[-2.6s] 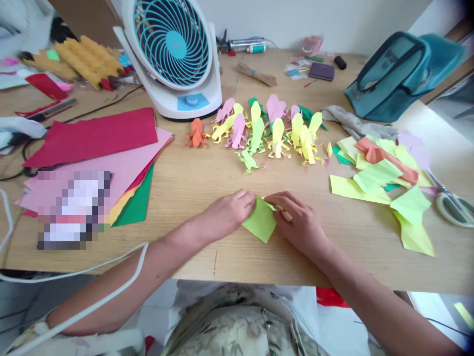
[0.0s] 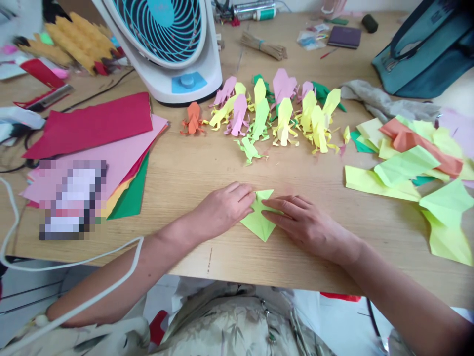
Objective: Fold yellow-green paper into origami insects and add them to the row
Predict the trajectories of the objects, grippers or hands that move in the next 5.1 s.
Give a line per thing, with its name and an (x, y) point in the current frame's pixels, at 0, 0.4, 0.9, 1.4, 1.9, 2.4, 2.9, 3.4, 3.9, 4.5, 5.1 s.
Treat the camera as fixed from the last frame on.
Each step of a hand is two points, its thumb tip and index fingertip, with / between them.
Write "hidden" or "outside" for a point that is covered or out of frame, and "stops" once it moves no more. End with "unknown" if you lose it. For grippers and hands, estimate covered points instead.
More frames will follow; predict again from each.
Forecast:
left hand: (251, 208)/(256, 199) (251, 207)/(261, 196) (250, 207)/(260, 196) (257, 209)/(259, 200) (256, 215)/(261, 200) (259, 222)/(263, 204) (261, 229)/(263, 203) (260, 229)/(262, 204) (269, 224)/(264, 206) (260, 229)/(265, 209) (266, 240)/(263, 218)
right hand: (281, 223)/(263, 217) (282, 223)/(263, 217) (283, 225)/(263, 217) (284, 228)/(261, 218) (283, 227)/(259, 218) (288, 234)/(267, 223) (283, 221)/(264, 203) (291, 234)/(275, 212) (285, 222)/(267, 210) (276, 216)/(259, 205) (272, 220)/(259, 210)

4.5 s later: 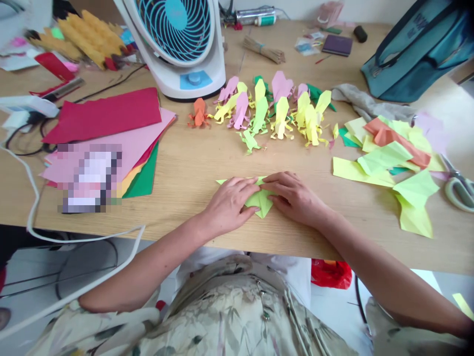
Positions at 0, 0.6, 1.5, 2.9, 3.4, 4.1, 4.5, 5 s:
left hand: (258, 208)/(262, 191) (263, 217)/(261, 198) (252, 211)/(252, 206) (252, 178)/(251, 170) (254, 177)/(253, 174) (253, 182)/(254, 180) (251, 191)/(257, 190) (253, 188)/(253, 188)
right hand: (272, 196)/(257, 187) (268, 199)/(257, 191) (268, 197)/(263, 194) stops

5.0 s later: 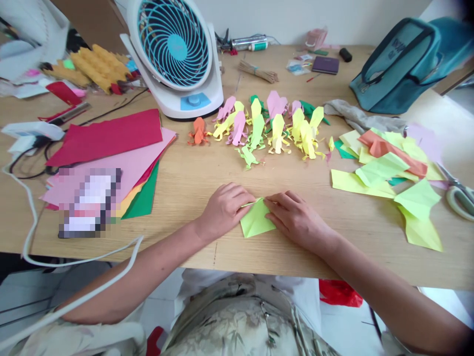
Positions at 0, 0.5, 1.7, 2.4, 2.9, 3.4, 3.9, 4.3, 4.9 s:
left hand: (254, 205)/(255, 205) (250, 217)/(252, 217) (251, 237)/(253, 237) (248, 238)/(254, 238) (248, 239)/(253, 240) (246, 241)/(255, 240) (244, 241)/(253, 241) (246, 241)/(252, 240) (244, 243)/(258, 218)
right hand: (268, 216)/(264, 206) (268, 215)/(264, 207) (272, 216)/(266, 220) (264, 232)/(260, 218) (266, 233)/(262, 228) (265, 237)/(258, 227) (267, 254)/(257, 241) (260, 272)/(253, 247) (260, 269)/(251, 246)

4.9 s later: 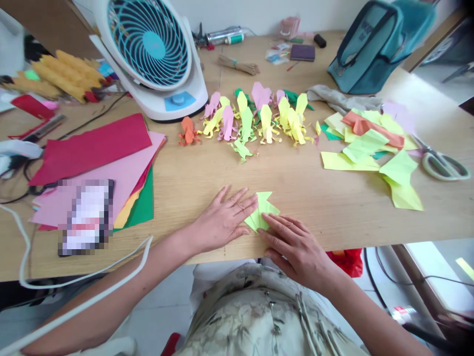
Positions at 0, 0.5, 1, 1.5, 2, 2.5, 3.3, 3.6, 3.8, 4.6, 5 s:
yellow-green origami paper: (262, 212) (260, 214) (263, 196) (264, 197) (264, 197) (265, 195) (263, 200) (264, 203) (267, 205) (277, 201) (280, 204)
left hand: (249, 232)/(260, 207) (253, 242)/(259, 202) (261, 222)/(261, 189) (257, 226)/(260, 190) (259, 223)/(260, 185) (257, 212)/(267, 190) (276, 175)/(280, 155) (277, 173)/(279, 152) (278, 177)/(281, 155) (273, 223)/(281, 203) (274, 235)/(280, 215)
right hand: (269, 254)/(257, 234) (267, 251)/(255, 234) (273, 232)/(262, 219) (274, 232)/(263, 217) (273, 233)/(263, 217) (267, 231)/(257, 206) (263, 244)/(258, 211) (262, 252)/(259, 215) (262, 250)/(258, 215) (281, 193)/(271, 189) (277, 184)/(271, 185)

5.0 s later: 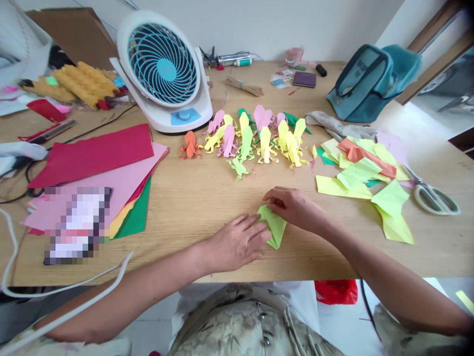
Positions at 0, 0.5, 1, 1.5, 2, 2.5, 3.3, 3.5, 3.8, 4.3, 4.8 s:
yellow-green origami paper: (273, 225) (266, 232) (265, 226) (265, 224) (266, 225) (270, 221) (256, 212) (255, 216) (256, 223) (243, 203) (252, 214)
left hand: (264, 257)/(272, 237) (264, 282)/(275, 245) (246, 239)/(256, 213) (197, 107)/(175, 115) (214, 132)/(199, 129) (265, 223)/(256, 211) (258, 197)/(248, 203) (258, 200)/(250, 205) (260, 202)/(255, 209) (244, 186)/(238, 193) (258, 197)/(251, 201)
right hand: (271, 204)/(265, 205) (251, 203)/(250, 200) (249, 200)/(254, 191) (249, 200)/(253, 189) (249, 200)/(254, 187) (270, 201)/(270, 198) (258, 208)/(267, 214) (255, 211)/(270, 216) (253, 209)/(272, 216) (264, 205)/(277, 215) (256, 205)/(265, 205)

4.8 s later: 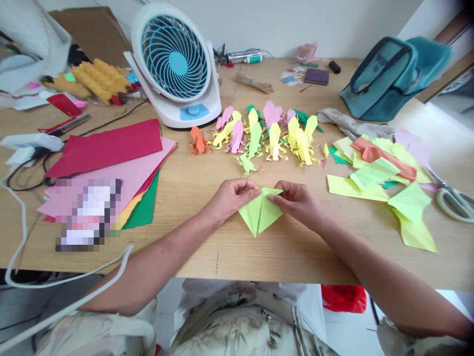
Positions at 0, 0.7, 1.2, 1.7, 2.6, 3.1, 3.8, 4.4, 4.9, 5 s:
yellow-green origami paper: (260, 211) (270, 209) (282, 198) (266, 211) (256, 214) (259, 217) (259, 215) (259, 213) stops
left hand: (267, 193)/(259, 197) (266, 197)/(257, 204) (259, 189)/(252, 199) (272, 211)/(268, 199) (264, 216)/(263, 197) (259, 216)/(263, 197) (249, 227)/(258, 222) (250, 224)/(252, 225) stops
right hand: (265, 201)/(274, 202) (273, 189)/(275, 194) (288, 175)/(290, 182) (268, 194)/(269, 194) (278, 187)/(277, 186) (271, 208)/(268, 206) (278, 221)/(268, 221) (275, 223)/(268, 221) (271, 227)/(268, 229) (270, 227)/(268, 230)

